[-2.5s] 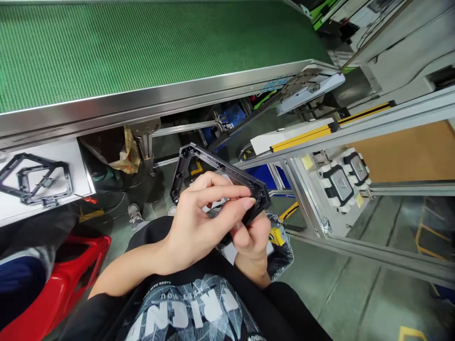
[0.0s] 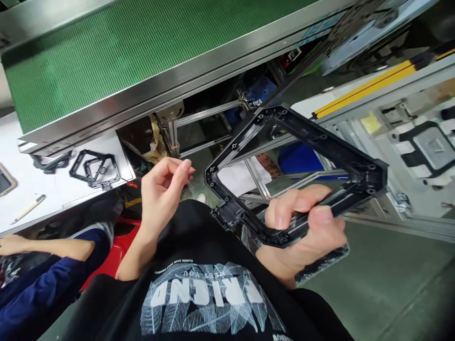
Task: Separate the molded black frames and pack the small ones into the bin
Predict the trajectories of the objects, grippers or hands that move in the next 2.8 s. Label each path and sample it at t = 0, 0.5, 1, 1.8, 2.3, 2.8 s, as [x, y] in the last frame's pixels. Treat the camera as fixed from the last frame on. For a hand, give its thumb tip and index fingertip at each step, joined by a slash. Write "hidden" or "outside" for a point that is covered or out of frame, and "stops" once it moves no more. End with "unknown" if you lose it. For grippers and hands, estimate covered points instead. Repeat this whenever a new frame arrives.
large black octagonal frame: [293, 175] [299, 181] [290, 193] [227, 169] [240, 167] [236, 168]
left hand: [192, 162]/[193, 174] [210, 183]/[222, 179] [201, 186]/[219, 186] [201, 184]/[202, 167] [235, 197]/[215, 160] [227, 208]/[230, 176]
right hand: [312, 203]/[295, 210] [321, 214]/[299, 221] [318, 229]/[295, 231] [261, 175]/[244, 186] [267, 171]/[244, 176] [242, 174]/[231, 181]

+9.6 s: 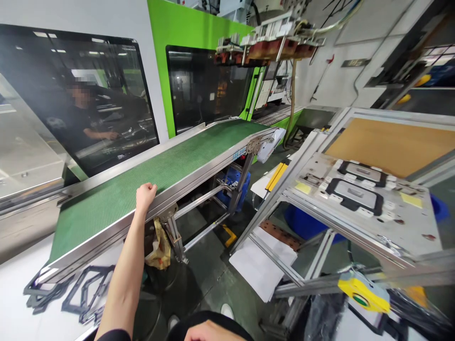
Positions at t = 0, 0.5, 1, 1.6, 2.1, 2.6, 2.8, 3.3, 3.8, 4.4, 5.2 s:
left hand: [155, 186]/[152, 193] [153, 185]/[152, 191] [149, 189]/[151, 184] [151, 190]/[154, 188] stops

